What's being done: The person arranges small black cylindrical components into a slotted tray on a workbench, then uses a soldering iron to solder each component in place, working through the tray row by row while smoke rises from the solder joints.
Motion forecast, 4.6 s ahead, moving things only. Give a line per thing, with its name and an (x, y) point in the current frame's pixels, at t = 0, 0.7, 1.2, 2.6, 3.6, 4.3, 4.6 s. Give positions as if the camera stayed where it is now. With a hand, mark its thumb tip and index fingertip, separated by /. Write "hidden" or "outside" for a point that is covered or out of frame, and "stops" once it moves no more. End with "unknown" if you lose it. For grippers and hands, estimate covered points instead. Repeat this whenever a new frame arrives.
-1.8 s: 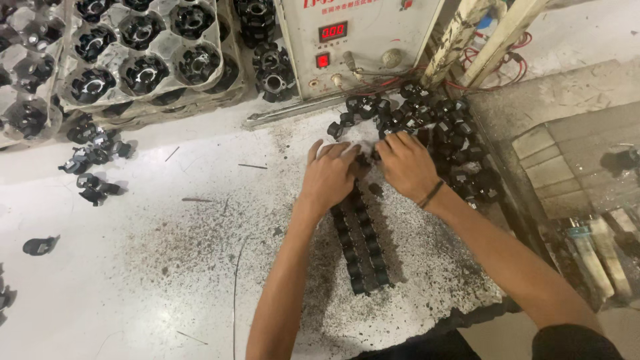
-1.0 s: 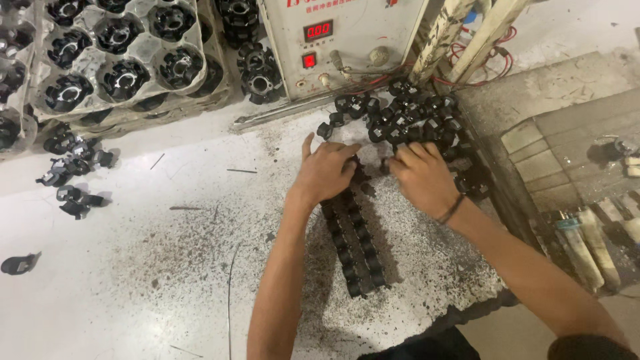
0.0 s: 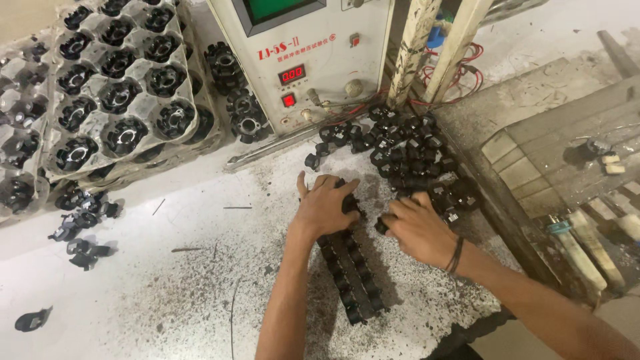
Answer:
small black cylindrical component: hidden hidden (377, 245) (364, 235) hidden hidden hidden
left hand: (357, 219)/(356, 183) (360, 230)/(355, 181) (360, 234)/(352, 188) outside/(327, 333) (367, 242)/(369, 235) stops
right hand: (389, 234)/(386, 222) (394, 199)/(391, 191) (384, 250)/(384, 243) (403, 212)/(399, 200) (390, 277)/(399, 261) (386, 265)/(384, 250) (397, 253)/(398, 240)

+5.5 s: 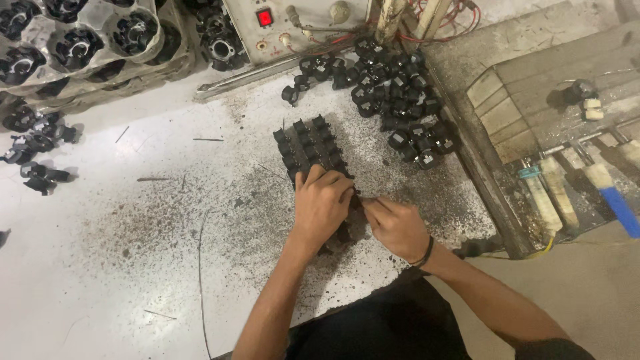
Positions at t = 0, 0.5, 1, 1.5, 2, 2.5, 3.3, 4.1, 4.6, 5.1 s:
small black cylindrical component: hidden (388, 199) (360, 216) hidden hidden hidden hidden hidden hidden hidden
small black cylindrical component: hidden hidden hidden hidden (383, 236) (364, 228) stops
left hand: (349, 190)/(349, 186) (355, 207)/(355, 198) (351, 206)/(353, 202) (361, 226)/(360, 214) (357, 220)/(359, 214) (334, 156)/(337, 150) (315, 121)/(316, 113) (338, 121)/(340, 109) (337, 122)/(340, 104) (345, 135)/(349, 112)
right hand: (364, 212)/(360, 201) (384, 213)/(390, 199) (390, 158)/(402, 137) (380, 167)/(369, 154) (390, 243)/(388, 229) (372, 243)/(370, 225) (372, 118)/(367, 108) (371, 115)/(374, 111) (373, 127)/(371, 117) (377, 139)/(376, 121)

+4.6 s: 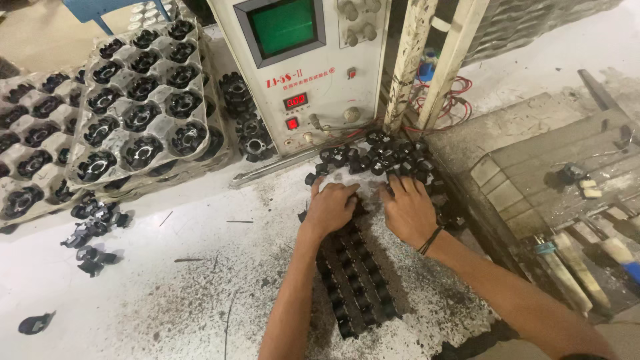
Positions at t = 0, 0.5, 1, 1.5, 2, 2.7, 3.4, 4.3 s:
small black cylindrical component: hidden hidden hidden (389, 220) (371, 220) hidden hidden hidden
left hand: (355, 201)/(357, 186) (363, 213)/(365, 193) (360, 212)/(364, 194) (362, 212)/(364, 195) (364, 211)/(367, 193) (368, 225)/(368, 191) (368, 222)/(368, 196) (371, 237)/(364, 191)
right hand: (388, 206)/(386, 197) (393, 217)/(390, 201) (387, 214)/(382, 198) (395, 231)/(391, 216) (376, 223)/(381, 222) (406, 226)/(396, 206) (379, 239)/(379, 231) (395, 259)/(389, 245)

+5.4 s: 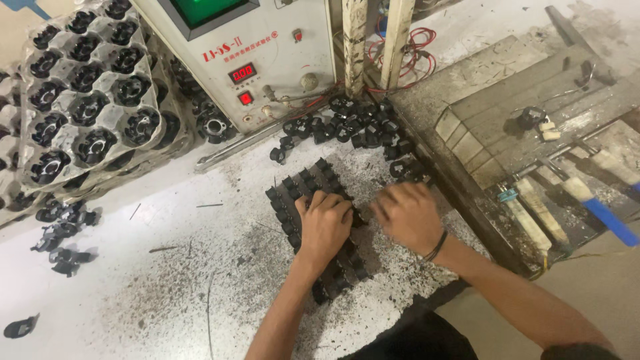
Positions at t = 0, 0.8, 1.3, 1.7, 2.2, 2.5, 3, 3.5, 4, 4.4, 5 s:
left hand: (348, 211)/(348, 208) (356, 221)/(356, 218) (363, 234)/(363, 230) (362, 232)/(362, 230) (369, 248)/(370, 244) (361, 234)/(361, 232) (320, 168)/(323, 157) (338, 158)/(341, 154) (342, 166)/(340, 158) (347, 171)/(349, 157) (347, 172)/(350, 155)
right hand: (375, 209)/(381, 201) (377, 241)/(380, 238) (390, 241)/(392, 232) (422, 212)/(424, 196) (385, 266)/(391, 261) (419, 191)/(416, 182) (350, 152)/(356, 146) (364, 180)/(359, 168) (353, 141)/(346, 133) (371, 184)/(375, 181) (365, 169)/(366, 161)

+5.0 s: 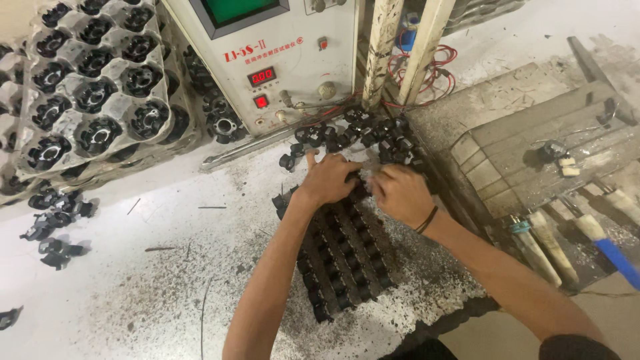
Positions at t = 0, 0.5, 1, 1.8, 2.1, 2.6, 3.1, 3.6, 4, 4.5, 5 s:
left hand: (355, 184)/(360, 167) (362, 197)/(361, 171) (365, 208)/(363, 163) (368, 210)/(362, 168) (375, 224)/(365, 160) (375, 224)/(362, 165) (381, 238)/(376, 160) (382, 238)/(372, 161) (388, 245)/(385, 245) (386, 245)/(388, 240) (399, 268)/(399, 259)
right hand: (375, 184)/(376, 176) (380, 218)/(383, 209) (401, 193)/(397, 186) (390, 205)/(402, 201) (407, 235)/(399, 213) (404, 180)/(420, 169) (400, 260)/(399, 242) (393, 167)/(400, 159) (415, 257)/(419, 245) (393, 179)/(398, 177) (440, 249)/(427, 227)

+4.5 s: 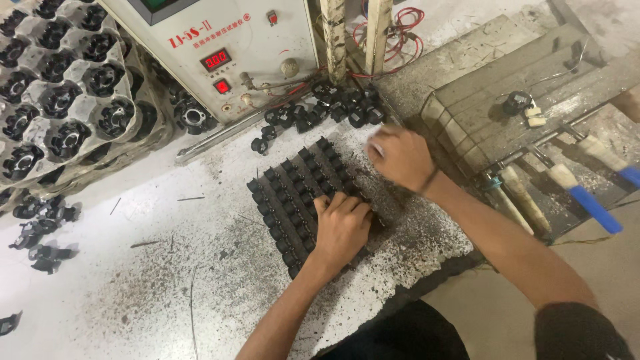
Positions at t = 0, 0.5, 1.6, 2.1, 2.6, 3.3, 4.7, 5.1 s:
soldering iron with blue and cream handle: (600, 152) (600, 152) (600, 152) (600, 152) (605, 156) (498, 254) (516, 291) (494, 289)
left hand: (365, 216)/(366, 211) (379, 237)/(377, 228) (286, 164)/(283, 148) (187, 286)/(186, 283) (262, 258)/(264, 251) (479, 295)/(486, 287) (380, 260)/(383, 247) (383, 265)/(388, 249)
right hand: (365, 150)/(371, 147) (419, 214)/(404, 194) (398, 248)/(393, 227) (518, 207)/(524, 201) (586, 169)/(599, 158) (500, 280)/(521, 263) (485, 285)/(485, 265) (461, 282)/(464, 259)

